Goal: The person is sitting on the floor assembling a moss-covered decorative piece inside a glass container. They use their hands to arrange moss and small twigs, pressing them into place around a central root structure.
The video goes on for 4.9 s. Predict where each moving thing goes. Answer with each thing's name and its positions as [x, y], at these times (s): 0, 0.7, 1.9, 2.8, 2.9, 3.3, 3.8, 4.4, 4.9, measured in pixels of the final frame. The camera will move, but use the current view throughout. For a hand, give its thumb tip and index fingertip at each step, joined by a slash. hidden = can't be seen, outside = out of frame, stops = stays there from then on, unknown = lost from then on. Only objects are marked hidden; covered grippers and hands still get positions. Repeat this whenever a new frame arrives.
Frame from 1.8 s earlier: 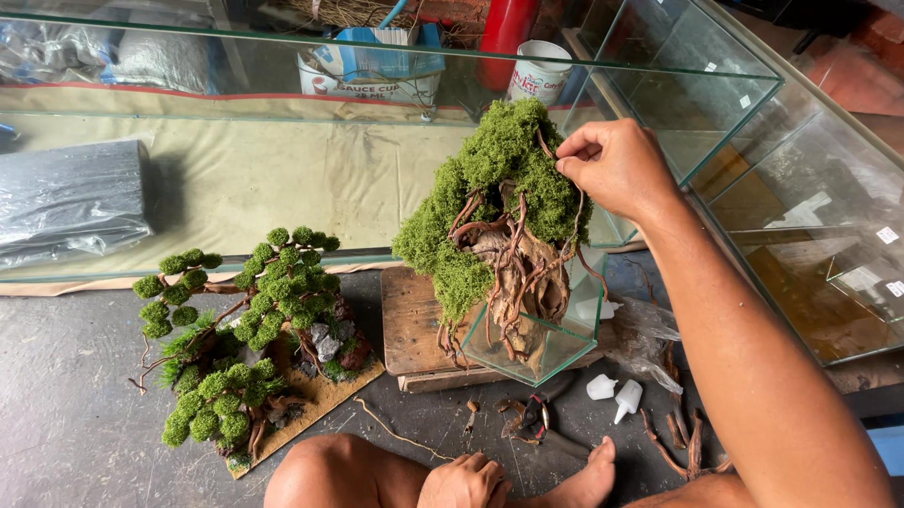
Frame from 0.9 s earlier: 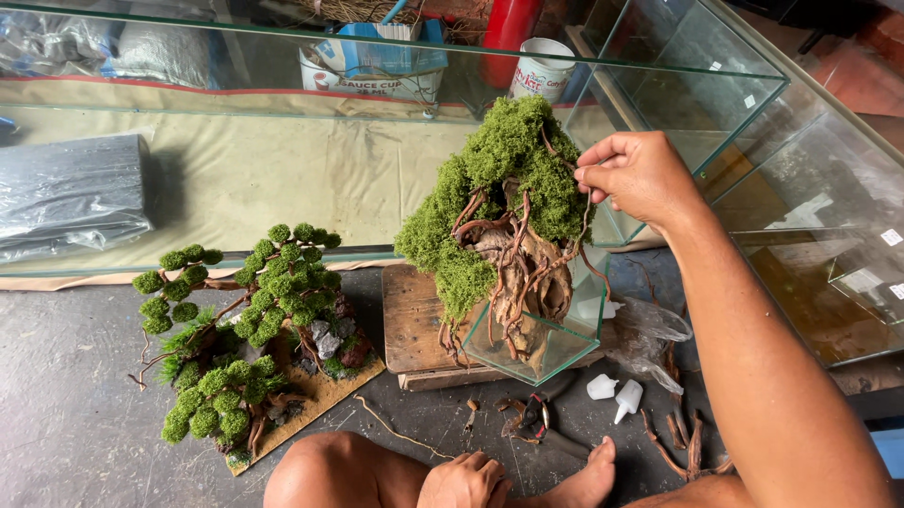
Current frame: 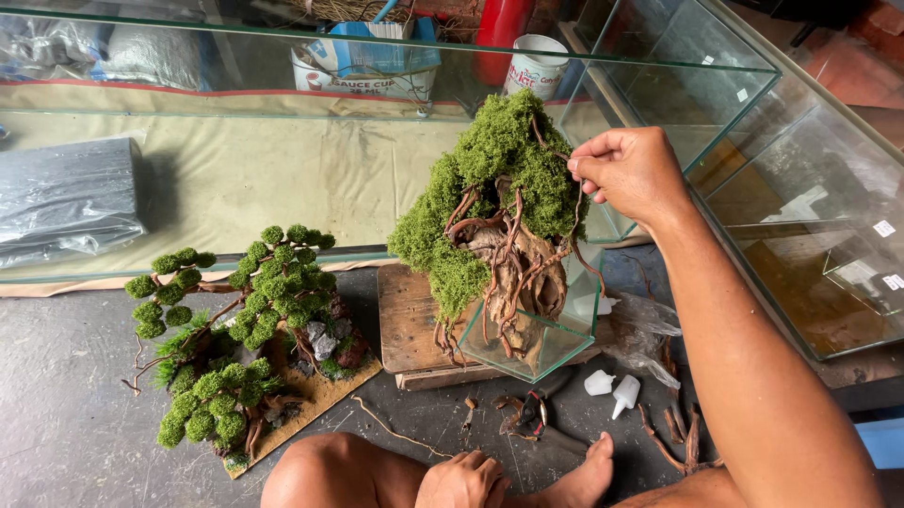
right hand: [572, 162]/[570, 165] [569, 150]/[567, 150] [572, 156]/[570, 157] [568, 142]/[560, 133] [554, 133]/[544, 116] [559, 144]/[532, 139] [514, 136]/[513, 113] [601, 138]/[600, 135] [573, 343]/[570, 328]

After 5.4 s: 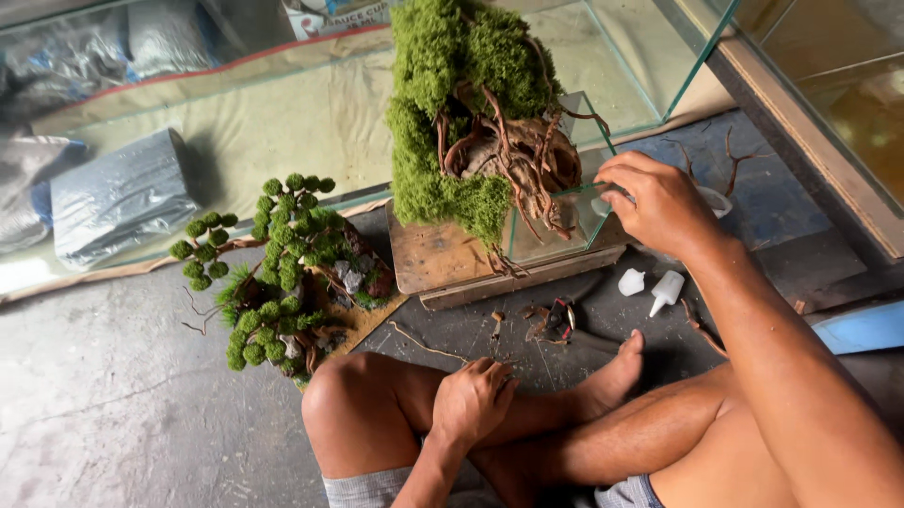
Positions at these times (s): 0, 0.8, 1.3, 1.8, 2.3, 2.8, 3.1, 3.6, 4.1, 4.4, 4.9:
left hand: [513, 381]/[506, 375] [432, 223]/[422, 200] [414, 196]/[404, 172] [442, 107]/[441, 70] [447, 55]/[441, 24] [449, 82]/[437, 58] [441, 57]/[437, 32] [441, 31]/outside [424, 37]/[401, 1] [419, 184]/[416, 171] [484, 227]/[467, 187]
right hand: [612, 194]/[600, 180] [574, 203]/[561, 193] [476, 217]/[477, 199] [575, 273]/[576, 257] [590, 267]/[591, 253] [585, 269]/[588, 257] [589, 268]/[592, 256] [592, 267]/[590, 257] [588, 269]/[590, 259] [581, 279]/[582, 267] [579, 280]/[583, 271]

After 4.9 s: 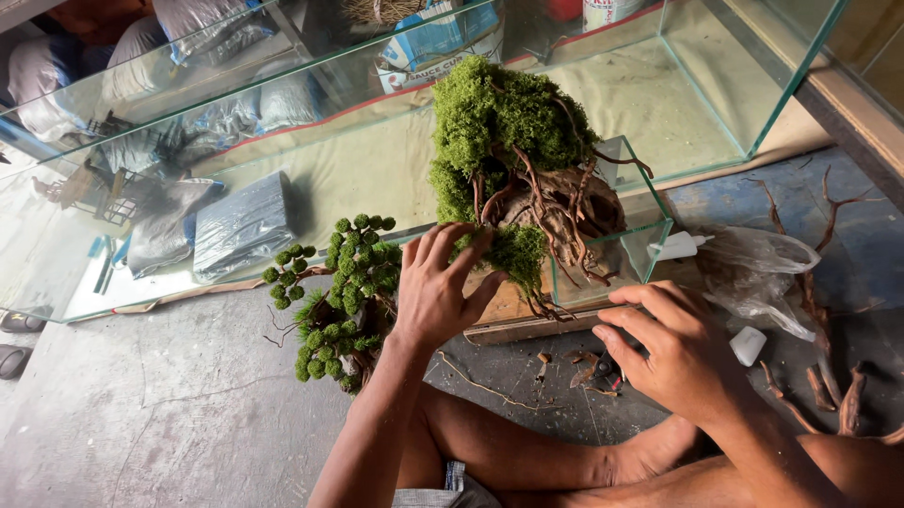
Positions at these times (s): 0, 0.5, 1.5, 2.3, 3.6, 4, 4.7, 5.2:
clump of green moss: [514, 250] [514, 250] [514, 250] [487, 246] [478, 244] [470, 241] [486, 242] [497, 241]
left hand: [504, 271]/[489, 233] [500, 271]/[496, 226] [479, 265]/[453, 224] [452, 260]/[452, 246] [394, 245]/[400, 234] [448, 227]/[450, 213] [488, 239]/[473, 214] [481, 240]/[452, 199]
right hand: [598, 327]/[604, 319] [604, 328]/[604, 319] [613, 320]/[611, 312] [492, 281]/[488, 265] [522, 259]/[521, 257] [500, 254]/[497, 252] [496, 281]/[499, 271] [540, 297]/[543, 288]

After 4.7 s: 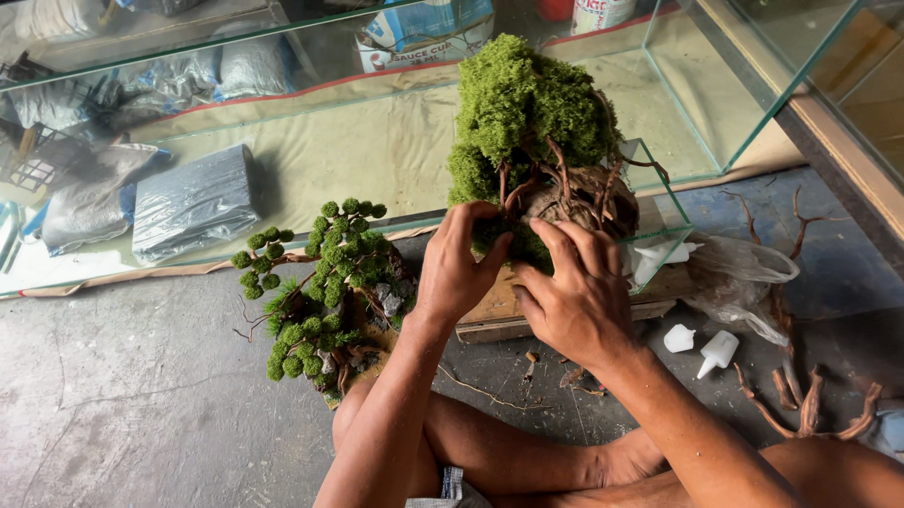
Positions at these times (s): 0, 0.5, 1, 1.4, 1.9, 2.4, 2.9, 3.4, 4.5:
left hand: [508, 238]/[495, 210] [504, 239]/[477, 192] [517, 249]/[495, 220] [526, 243]/[493, 211] [502, 244]/[482, 222] [544, 284]/[520, 230] [572, 302]/[548, 245] [578, 294]/[553, 232] [530, 284]/[497, 240]
right hand: [517, 284]/[523, 274] [568, 304]/[571, 294] [595, 321]/[600, 308] [597, 320]/[602, 309] [598, 325]/[600, 313] [597, 329]/[602, 316] stops

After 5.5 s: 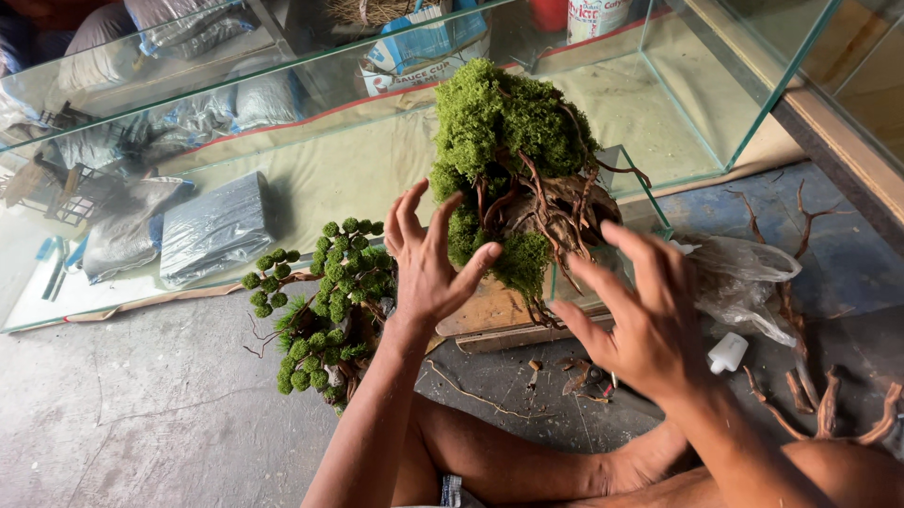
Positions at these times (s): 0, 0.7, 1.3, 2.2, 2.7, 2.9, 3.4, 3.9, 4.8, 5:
left hand: [495, 248]/[463, 199] [389, 322]/[395, 304] [444, 226]/[424, 185] [462, 211]/[447, 180] [481, 216]/[460, 170] [481, 211]/[463, 180] [471, 208]/[470, 180] [471, 202]/[463, 193] [454, 212]/[464, 198] [450, 215]/[448, 211]
right hand: [555, 304]/[572, 260] [458, 251]/[491, 209] [490, 279]/[513, 232] [469, 271]/[490, 243] [514, 304]/[533, 283] [545, 320]/[561, 299] [598, 332]/[617, 316] [636, 342]/[653, 327] [648, 361]/[669, 348] [653, 363]/[672, 350]

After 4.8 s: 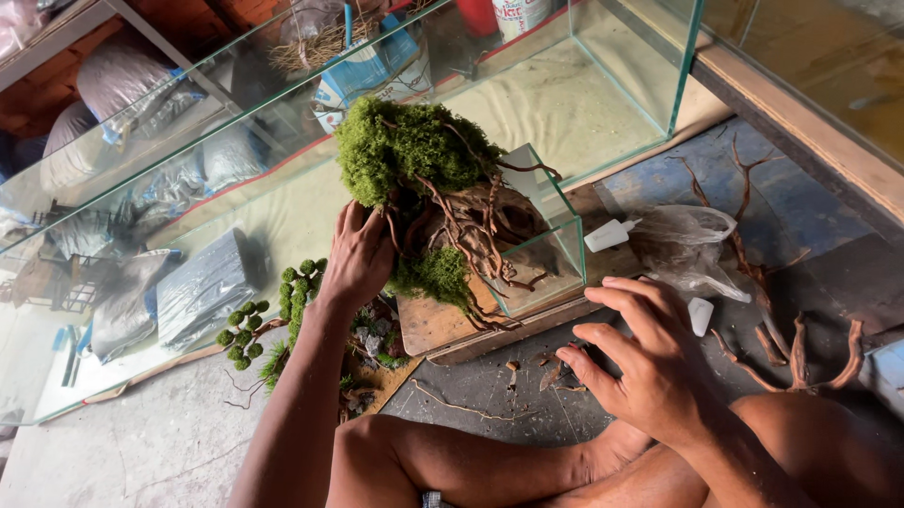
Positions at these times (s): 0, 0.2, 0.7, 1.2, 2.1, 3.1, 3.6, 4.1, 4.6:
left hand: [383, 239]/[391, 224] [383, 242]/[380, 239] [396, 224]/[380, 231] [395, 235]/[390, 221] [388, 258]/[378, 214] [368, 227]/[360, 200] [383, 203]/[387, 202] [377, 207]/[383, 196] [397, 203]/[395, 205]

